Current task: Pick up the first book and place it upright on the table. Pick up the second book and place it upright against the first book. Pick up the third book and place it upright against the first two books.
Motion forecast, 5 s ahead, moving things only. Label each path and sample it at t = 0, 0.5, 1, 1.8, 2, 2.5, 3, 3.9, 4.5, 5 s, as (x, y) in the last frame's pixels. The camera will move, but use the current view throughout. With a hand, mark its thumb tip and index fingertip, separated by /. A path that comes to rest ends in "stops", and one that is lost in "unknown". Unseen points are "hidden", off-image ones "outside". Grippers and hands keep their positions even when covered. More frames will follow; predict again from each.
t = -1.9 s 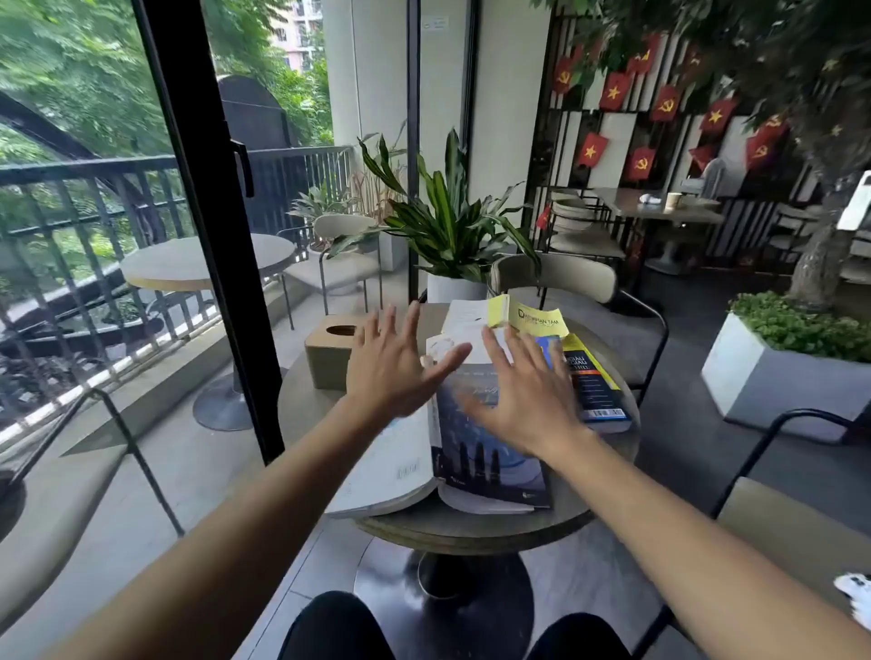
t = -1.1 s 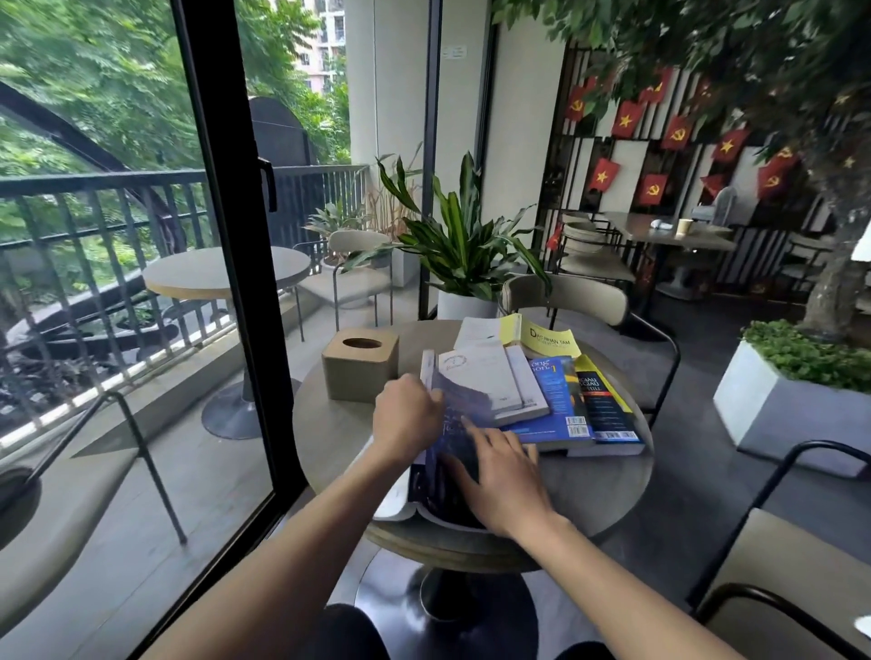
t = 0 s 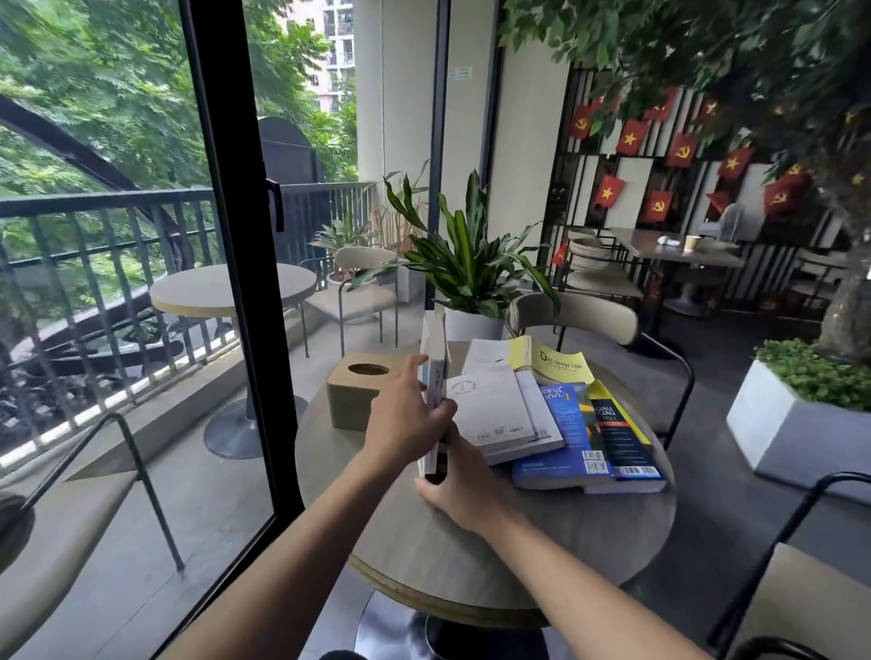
navy and white paperback: (434, 392) (433, 399) (429, 399) (417, 399) (422, 397) (424, 384) (444, 372) (467, 398) (439, 398) (438, 396)
white paperback with circle sketch: (487, 407) (480, 405) (472, 405) (458, 375) (460, 378) (437, 370) (457, 363) (491, 392) (453, 392) (450, 390)
white paperback with pale blue circle: (540, 416) (540, 416) (540, 416) (540, 416) (540, 416) (540, 416) (540, 416) (515, 412) (508, 374) (481, 385)
left hand: (448, 399)/(429, 363) (435, 441)/(425, 400) (437, 446)/(421, 401) (430, 445)/(415, 414) (434, 445)/(419, 415) (473, 382)/(425, 350) (462, 372)/(446, 315) (457, 455)/(446, 396) (445, 456)/(431, 410) (454, 457)/(430, 396)
right hand: (414, 477)/(425, 425) (493, 407)/(507, 383) (463, 438)/(514, 406) (469, 413)/(473, 414) (463, 437)/(466, 414) (404, 490)/(426, 405) (432, 436)/(437, 410) (488, 429)/(546, 395) (524, 386)/(536, 380) (476, 416)/(479, 385)

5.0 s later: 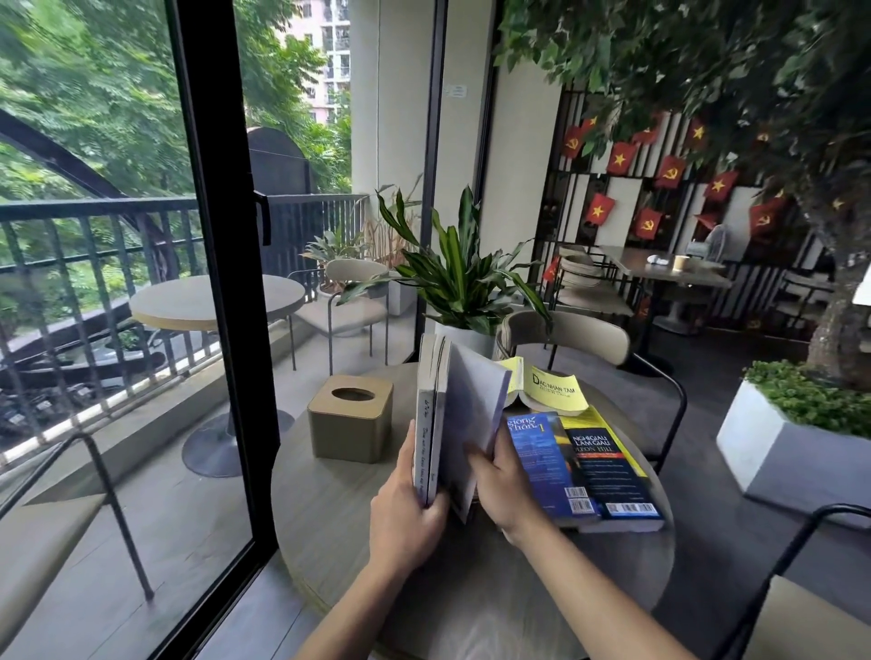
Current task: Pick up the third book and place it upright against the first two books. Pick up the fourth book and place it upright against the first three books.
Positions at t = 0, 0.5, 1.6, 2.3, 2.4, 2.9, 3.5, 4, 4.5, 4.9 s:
navy and white paperback: (426, 429) (407, 423) (439, 400) (435, 418) (434, 419) (433, 420) (434, 419) (436, 405) (442, 390) (437, 408)
white paperback with circle sketch: (438, 429) (422, 423) (451, 401) (451, 419) (450, 420) (449, 421) (451, 420) (452, 401) (456, 388) (450, 409)
white paperback with pale blue circle: (472, 422) (447, 429) (461, 401) (461, 417) (461, 418) (458, 418) (462, 417) (463, 395) (468, 385) (464, 406)
blue paperback: (540, 467) (540, 467) (540, 467) (532, 464) (532, 464) (526, 454) (489, 388) (472, 382) (485, 378) (480, 398)
left hand: (442, 494)/(418, 426) (443, 396)/(409, 347) (476, 410)/(441, 365) (486, 483)/(422, 412) (487, 483)/(421, 412) (484, 485)/(423, 413) (489, 500)/(425, 415) (489, 402)/(451, 361) (486, 401)/(449, 358) (488, 435)/(434, 387)
right hand: (466, 449)/(469, 414) (441, 476)/(427, 421) (419, 467)/(434, 427) (537, 449)/(555, 427) (527, 450)/(569, 430) (523, 456)/(544, 445) (479, 414)/(496, 391) (417, 476)/(445, 409) (437, 444)/(451, 416) (472, 494)/(500, 415)

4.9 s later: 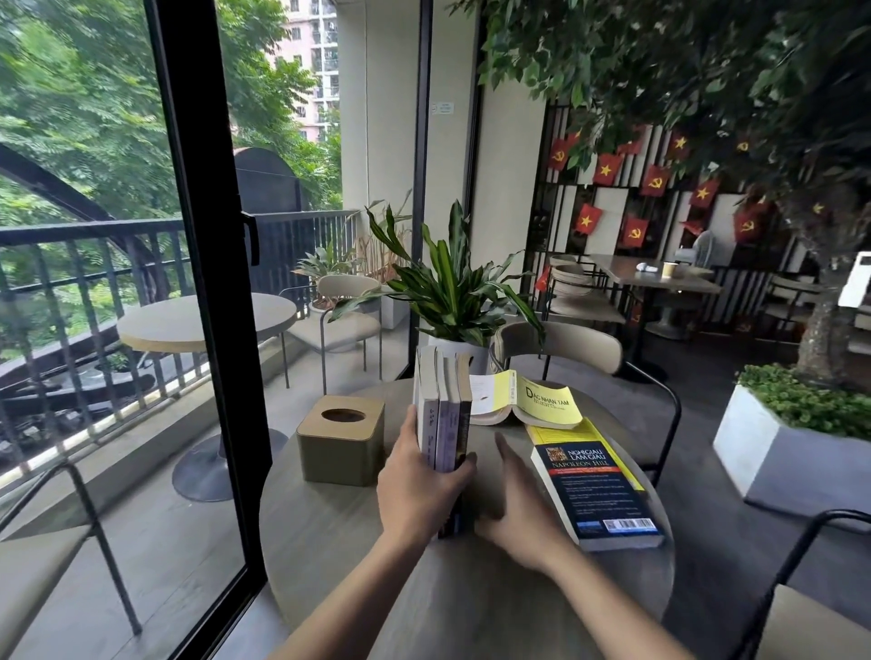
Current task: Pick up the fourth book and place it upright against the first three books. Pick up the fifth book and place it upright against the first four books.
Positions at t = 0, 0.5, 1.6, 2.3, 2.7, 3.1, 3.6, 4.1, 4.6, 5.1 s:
navy and white paperback: (427, 429) (428, 420) (429, 400) (425, 418) (428, 424) (437, 422) (431, 424) (427, 431) (426, 426) (425, 422)
white paperback with circle sketch: (441, 429) (442, 420) (441, 400) (437, 418) (442, 424) (450, 423) (445, 425) (439, 431) (439, 427) (437, 422)
white paperback with pale blue circle: (452, 429) (451, 421) (449, 400) (446, 418) (453, 424) (459, 423) (454, 425) (449, 431) (450, 427) (448, 423)
blue paperback: (463, 429) (463, 419) (460, 396) (459, 417) (467, 425) (472, 423) (467, 424) (463, 430) (462, 425) (460, 421)
pale yellow and white paperback: (513, 396) (506, 386) (505, 373) (493, 414) (488, 432) (488, 437) (481, 431) (477, 435) stops
left hand: (480, 455)/(424, 407) (466, 449)/(416, 401) (463, 426)/(422, 392) (463, 446)/(431, 417) (484, 430)/(435, 409) (511, 422)/(437, 374) (498, 444)/(431, 374) (483, 466)/(425, 384) (479, 470)/(422, 385) (486, 435)/(428, 393)
right hand: (466, 516)/(492, 433) (494, 407)/(526, 370) (525, 386)/(528, 386) (493, 453)/(509, 433) (471, 500)/(481, 439) (434, 511)/(458, 423) (436, 508)/(466, 401) (453, 515)/(465, 403) (453, 503)/(462, 409) (459, 505)/(465, 446)

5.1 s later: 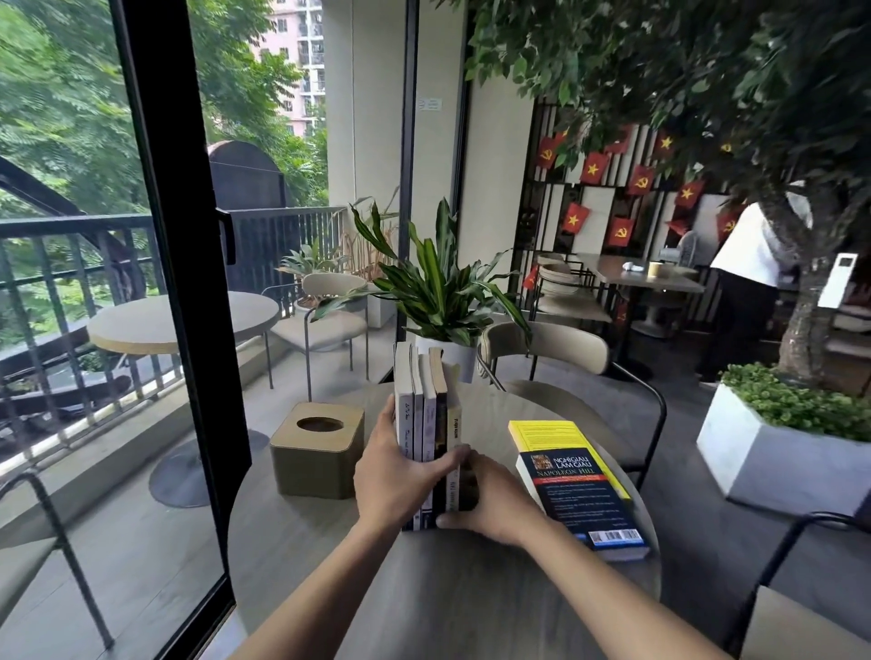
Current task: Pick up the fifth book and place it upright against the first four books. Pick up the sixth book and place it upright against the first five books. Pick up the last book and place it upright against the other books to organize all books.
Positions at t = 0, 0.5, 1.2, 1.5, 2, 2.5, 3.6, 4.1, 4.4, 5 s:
black paperback with red stripe: (582, 499) (573, 496) (520, 435) (480, 442) (471, 453) stops
bright yellow paperback: (554, 438) (554, 438) (554, 438) (554, 438) (554, 438) (554, 438) (563, 458) (568, 465) (556, 428) (498, 432)
left hand: (468, 447)/(408, 402) (466, 441)/(407, 402) (465, 442)/(404, 399) (468, 485)/(402, 406) (428, 515)/(397, 402) (479, 454)/(423, 402) (485, 447)/(408, 399) stops
right hand: (439, 519)/(447, 456) (531, 479)/(604, 468) (527, 432)/(549, 421) (476, 449)/(492, 427) (433, 530)/(459, 442) (426, 525)/(455, 445) (530, 461)/(561, 435) (560, 481)/(604, 474) (581, 440)/(592, 442) (486, 464)/(491, 433)

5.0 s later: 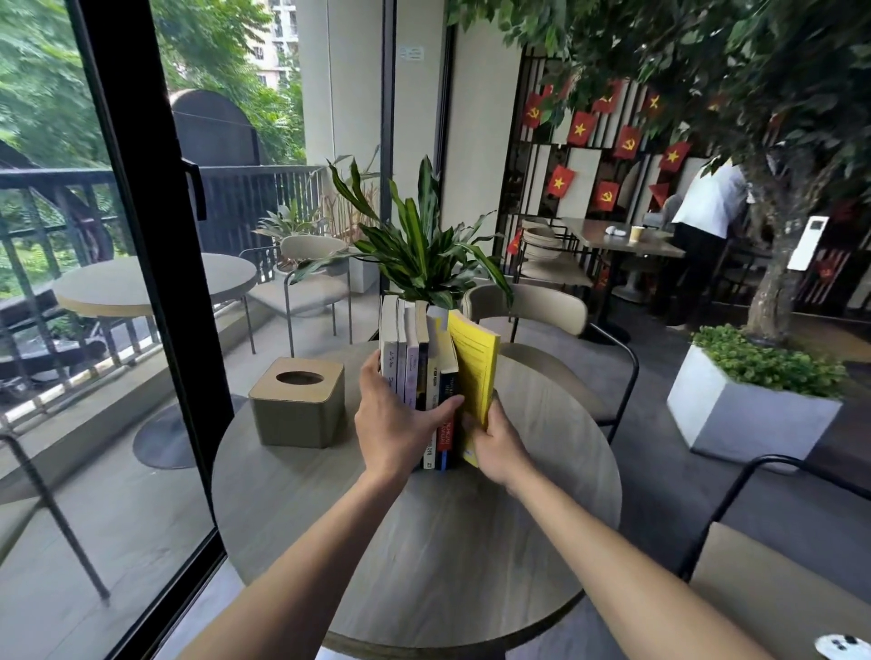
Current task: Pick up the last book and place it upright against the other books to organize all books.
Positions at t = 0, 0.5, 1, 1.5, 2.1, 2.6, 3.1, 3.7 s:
bright yellow paperback: (474, 381) (471, 383) (467, 364) (445, 342) (448, 349) (439, 351) (446, 352) (455, 353)
tan tissue box: (298, 401) (298, 401) (298, 401) (298, 401) (298, 401) (290, 399) (336, 400) (340, 401)
left hand: (460, 395)/(386, 352) (460, 396)/(386, 353) (443, 443)/(382, 371) (441, 440)/(395, 371) (422, 451)/(385, 366) (406, 445)/(378, 361) (416, 432)/(404, 376) (414, 437)/(387, 376)
right hand: (462, 412)/(468, 384) (459, 432)/(453, 390) (419, 475)/(434, 395) (409, 465)/(433, 386) (415, 469)/(449, 374) (418, 454)/(450, 381) (418, 457)/(448, 386) (419, 447)/(439, 380)

